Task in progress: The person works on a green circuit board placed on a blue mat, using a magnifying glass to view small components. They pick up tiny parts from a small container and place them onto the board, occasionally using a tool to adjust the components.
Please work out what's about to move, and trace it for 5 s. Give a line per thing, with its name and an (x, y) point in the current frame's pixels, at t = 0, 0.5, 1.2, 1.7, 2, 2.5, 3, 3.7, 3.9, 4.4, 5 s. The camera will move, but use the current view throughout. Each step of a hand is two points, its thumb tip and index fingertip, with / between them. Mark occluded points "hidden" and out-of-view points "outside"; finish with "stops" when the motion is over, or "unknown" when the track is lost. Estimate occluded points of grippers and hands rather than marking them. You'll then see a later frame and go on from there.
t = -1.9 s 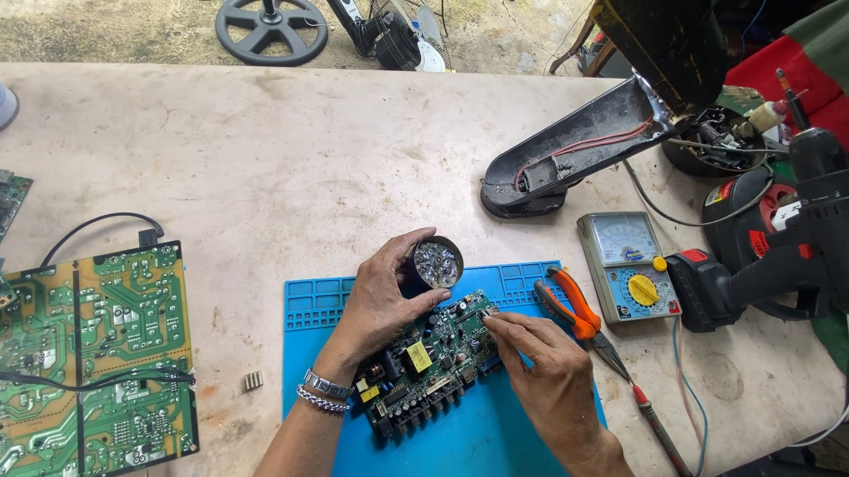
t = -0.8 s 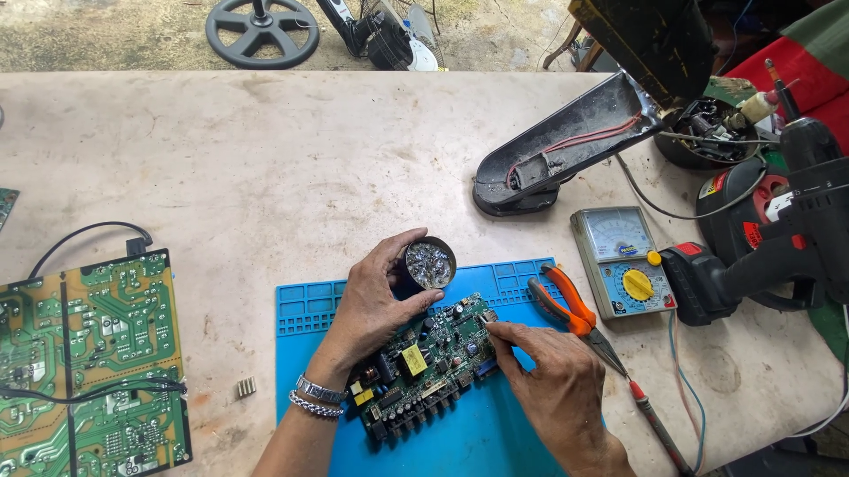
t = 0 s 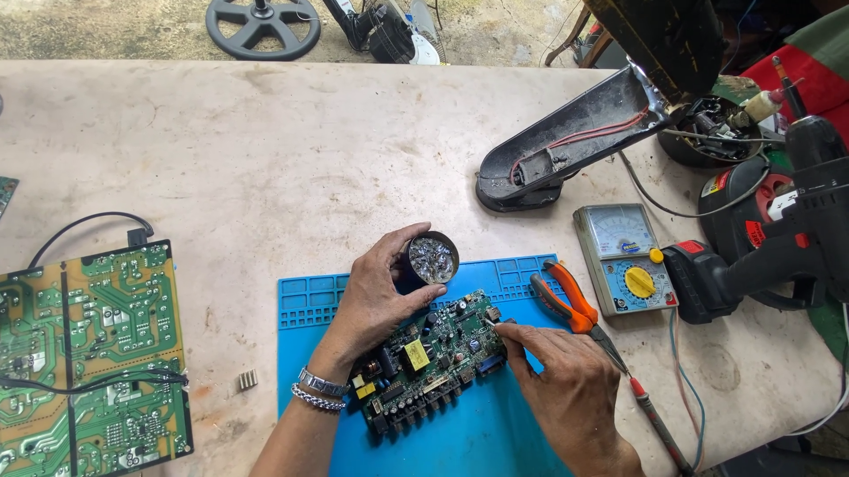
thin cotton swab: (492, 325) (491, 325) (492, 312) (491, 323) (498, 323) (498, 330) (448, 264) (437, 279) (468, 289) (497, 326) (490, 326)
right hand: (502, 343)/(503, 327) (502, 348)/(501, 324) (501, 337)/(499, 312) (507, 349)/(497, 325) (512, 351)/(501, 324) (512, 352)/(502, 325) (459, 272)/(451, 267) (449, 282)/(440, 280) (481, 306)/(478, 288) (506, 347)/(504, 322) (499, 352)/(492, 333)

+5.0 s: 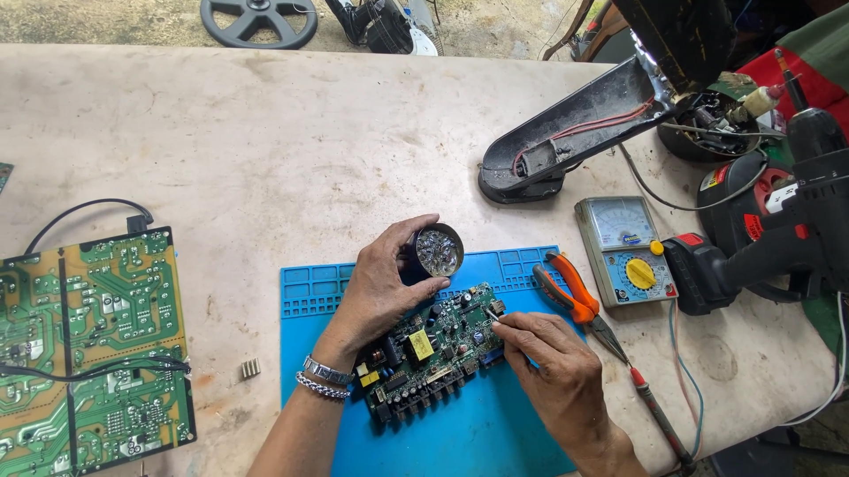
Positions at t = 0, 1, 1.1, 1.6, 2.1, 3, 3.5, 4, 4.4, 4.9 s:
small round tin of flux and solder bits: (435, 252) (437, 251) (435, 251) (434, 251) (437, 251) (422, 239) stops
thin cotton swab: (494, 317) (496, 317) (497, 319) (497, 319) (493, 324) (494, 259) (492, 236) (479, 249) (480, 249) (486, 245)
left hand: (451, 282)/(439, 217) (449, 282)/(439, 218) (450, 282)/(439, 218) (450, 282)/(440, 218) (450, 281)/(440, 218) (439, 269)/(421, 206) stops
right hand: (502, 343)/(496, 323) (505, 346)/(501, 325) (505, 347)/(501, 326) (506, 346)/(502, 325) (503, 348)/(501, 326) (507, 275)/(508, 259) (508, 239)/(500, 233) (494, 253)/(491, 244) (494, 254)/(493, 246) (501, 250)/(500, 241)

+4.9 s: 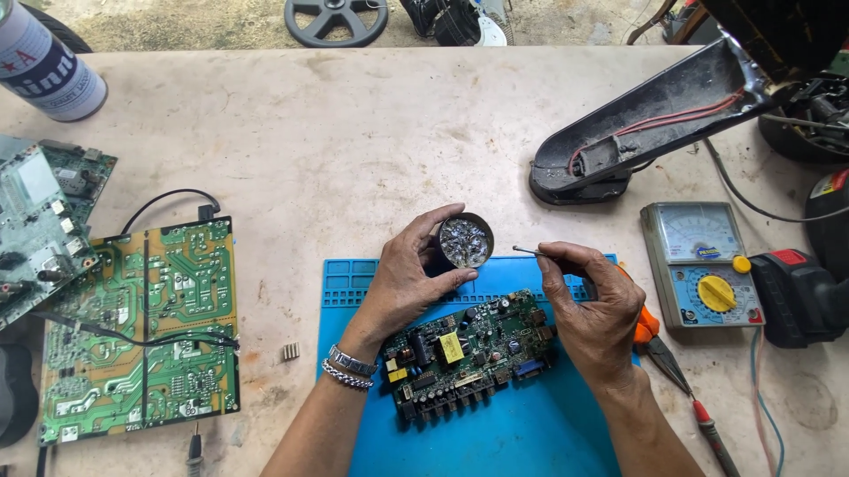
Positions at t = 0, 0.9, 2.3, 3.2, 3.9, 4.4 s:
thin cotton swab: (527, 250) (556, 241) (471, 230) hidden (542, 313) (531, 315)
right hand: (543, 257)/(542, 247) (569, 250)/(567, 237) (483, 238)/(476, 235) (466, 237)/(460, 234) (559, 330)/(554, 307) (543, 332)/(539, 311)

